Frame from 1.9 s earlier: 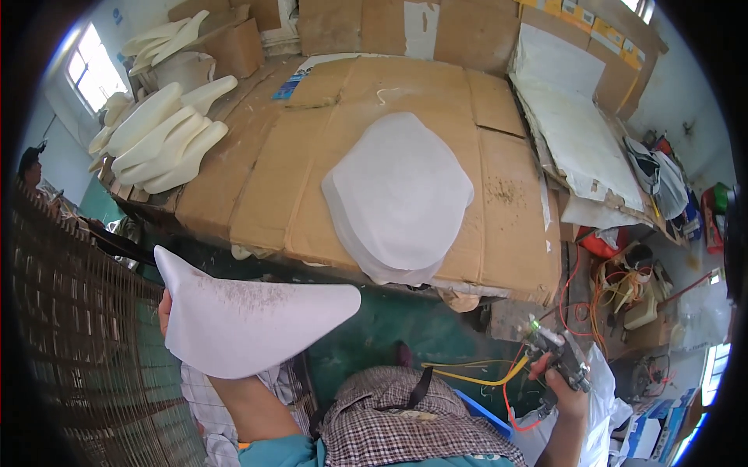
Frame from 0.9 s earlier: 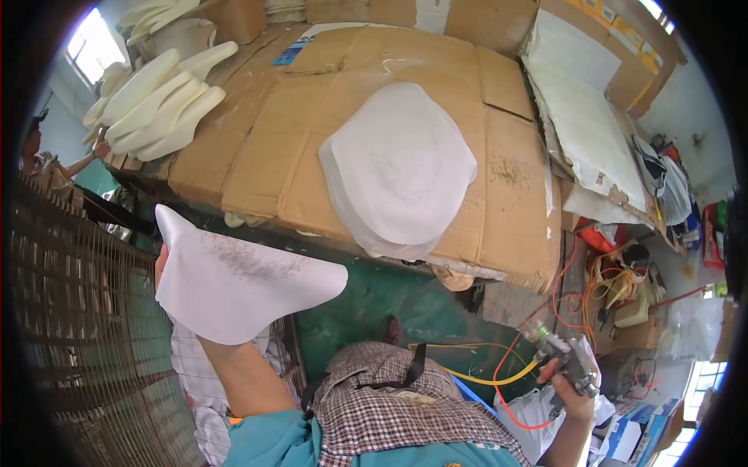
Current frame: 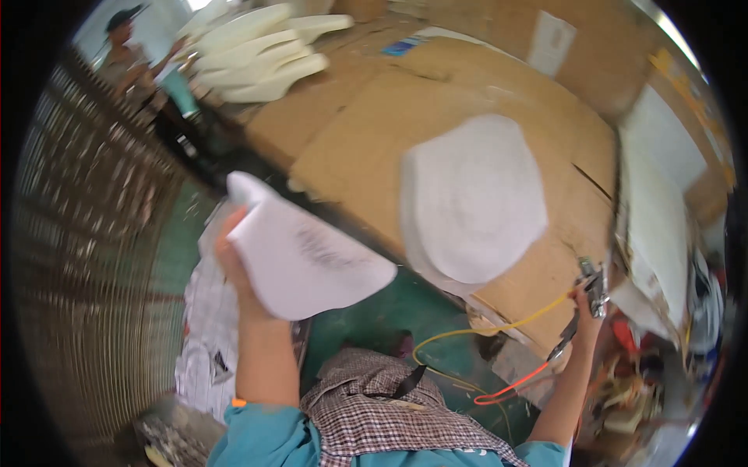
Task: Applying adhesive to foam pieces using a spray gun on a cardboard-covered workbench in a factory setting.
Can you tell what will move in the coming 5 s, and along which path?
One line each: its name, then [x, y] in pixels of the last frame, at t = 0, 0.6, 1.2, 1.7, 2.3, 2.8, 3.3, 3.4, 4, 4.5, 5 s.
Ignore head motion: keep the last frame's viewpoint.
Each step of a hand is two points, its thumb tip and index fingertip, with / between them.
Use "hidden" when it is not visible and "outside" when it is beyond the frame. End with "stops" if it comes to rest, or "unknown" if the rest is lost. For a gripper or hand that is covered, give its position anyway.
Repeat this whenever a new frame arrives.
metal spray gun with hoses: [594, 287] [532, 247] [532, 247] [532, 247] [532, 247] [532, 247] [532, 247] [532, 247] hidden hidden [528, 248]
white saddle cover sheet: [304, 255] [296, 297] [241, 241] [223, 235] stops
white saddle cover sheet: [479, 198] [479, 198] [479, 198] [479, 198] [477, 188] [457, 190] [417, 234] [400, 238] [255, 253] [268, 244] [268, 244]
left hand: [236, 221]/[264, 210] [182, 290]/[190, 275] [169, 275]/[173, 274] [264, 275]/[267, 273] [432, 270]/[434, 264] [389, 231]/[393, 226] [338, 254]/[343, 244] [320, 264]/[325, 254] [229, 306]/[231, 299] [273, 305]/[273, 305] [330, 276]/[330, 270]
right hand: [580, 291]/[588, 281] [355, 257]/[346, 248] [251, 213]/[253, 204] [378, 236]/[382, 227] [434, 236]/[440, 236] [531, 283]/[546, 266] [496, 209]/[502, 205] [473, 201]/[477, 202] [266, 195]/[266, 195] [315, 218]/[316, 213] [519, 271]/[537, 254]

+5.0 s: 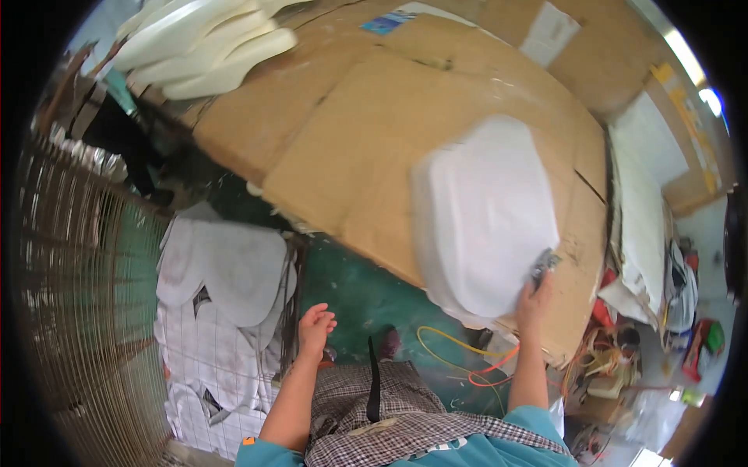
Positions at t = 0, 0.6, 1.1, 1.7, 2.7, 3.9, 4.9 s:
metal spray gun with hoses: [542, 267] [585, 367] [601, 408] [590, 438] [615, 408] [600, 438] [592, 461]
white saddle cover sheet: [493, 216] [493, 216] [493, 216] [493, 216] [492, 215] [474, 224] [351, 382]
left hand: [330, 316]/[327, 307] [455, 318]/[466, 296] [402, 324]/[405, 309] [411, 313]/[413, 300] [441, 269]/[431, 259] [370, 200]/[406, 145] [189, 350]/[235, 293]
right hand: [531, 289]/[550, 273] [575, 376]/[586, 350] [588, 415]/[597, 389] [577, 444]/[588, 417] [598, 418]/[606, 397] [588, 450]/[595, 421] outside/[589, 448]

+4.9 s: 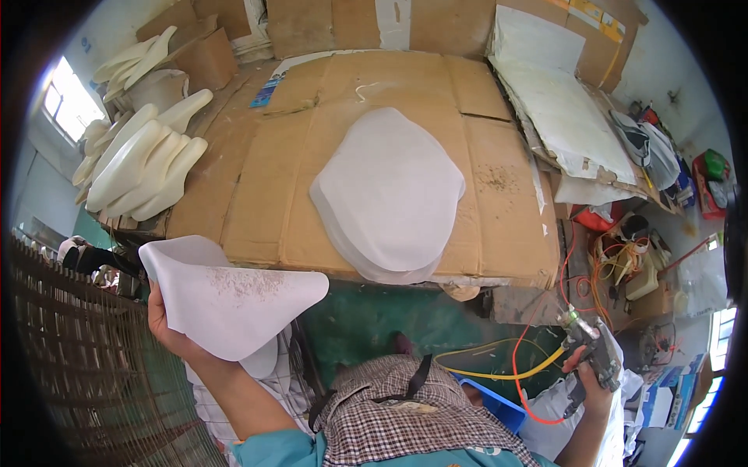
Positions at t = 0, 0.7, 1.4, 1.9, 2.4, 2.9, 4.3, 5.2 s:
metal spray gun with hoses: [591, 348] [575, 345] [573, 304] [568, 321] [574, 301] [571, 264] hidden [474, 204]
white saddle cover sheet: [231, 298] [247, 300] [251, 296] [249, 292] [259, 290] [262, 296] [217, 410] [213, 407]
left hand: [156, 284]/[169, 256] [179, 282]/[185, 253] [183, 279]/[189, 253] [189, 272]/[193, 246] [197, 268]/[202, 245] [209, 281]/[201, 253] outside [346, 303]/[345, 295]
right hand: [581, 369]/[587, 338] [569, 361]/[571, 331] [562, 325]/[562, 303] [559, 339]/[563, 308] [565, 321]/[566, 294] [562, 272]/[560, 247] [224, 399]/[221, 389] [403, 246]/[406, 244]

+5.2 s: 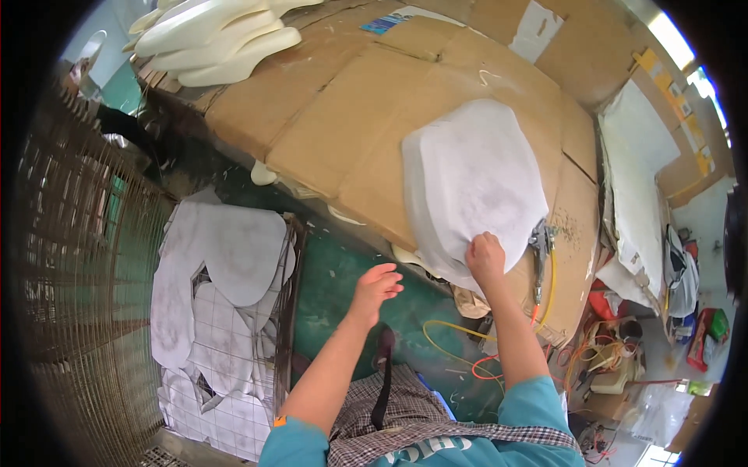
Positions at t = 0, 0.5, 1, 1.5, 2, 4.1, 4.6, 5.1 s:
white saddle cover sheet: [482, 187] [484, 187] [458, 206] [302, 287] [197, 342] [222, 337] stops
left hand: [393, 278]/[392, 268] [455, 250]/[450, 241] [414, 257]/[409, 242] [235, 343]/[236, 328] [202, 409]/[200, 403] [200, 291]/[192, 291] [175, 298]/[172, 295] [177, 309]/[173, 303]
right hand: [474, 246]/[478, 246] [474, 237]/[477, 240] [525, 204]/[530, 206] [388, 216]/[388, 213] [237, 316]/[236, 314] [470, 275]/[478, 256] [391, 331]/[399, 323] [399, 340]/[408, 335]

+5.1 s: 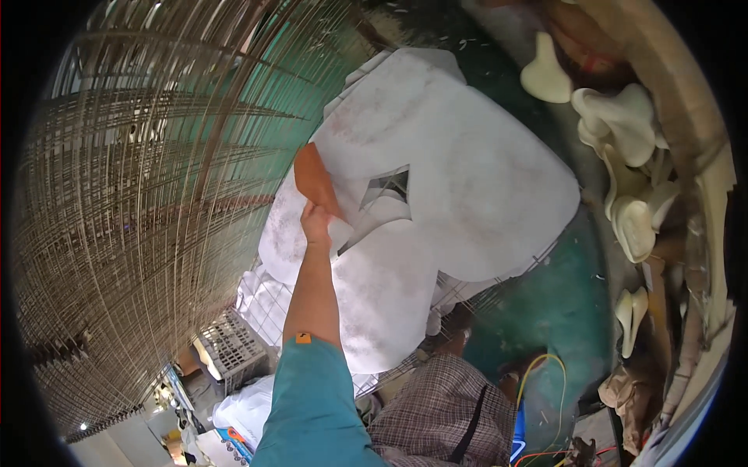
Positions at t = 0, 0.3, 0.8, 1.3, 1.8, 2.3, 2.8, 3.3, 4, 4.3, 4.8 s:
white saddle cover sheet: [298, 222] [310, 209] stops
left hand: [323, 207]/[319, 194] [382, 221]/[383, 207] [494, 375]/[499, 353] [525, 386]/[531, 368] [547, 385]/[553, 368] [663, 394]/[671, 381] [688, 403]/[697, 387] [696, 393]/[693, 390] unknown
right hand: [569, 440]/[575, 431] outside/[584, 458] unknown

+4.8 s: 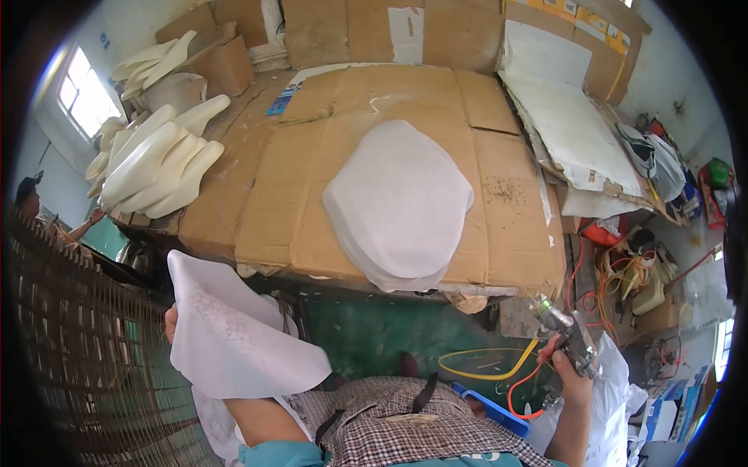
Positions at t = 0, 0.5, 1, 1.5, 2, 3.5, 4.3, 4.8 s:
metal spray gun with hoses: [569, 336] [557, 352] [576, 332] [586, 336] [567, 307] hidden hidden [462, 229]
white saddle cover sheet: [237, 333] [247, 328] [255, 325] [251, 322] [263, 322] [285, 439] [274, 425] [274, 425]
left hand: [178, 299]/[198, 263] [183, 304]/[207, 275] [196, 312]/[206, 289] [199, 301]/[217, 272] [202, 301]/[217, 277] outside outside [306, 356]/[305, 349]
right hand: [554, 356]/[561, 326] [546, 370]/[550, 337] [564, 347]/[568, 325] [572, 353]/[580, 326] [552, 328]/[554, 305] [270, 393]/[261, 378] [289, 397]/[285, 392] [392, 247]/[395, 243]

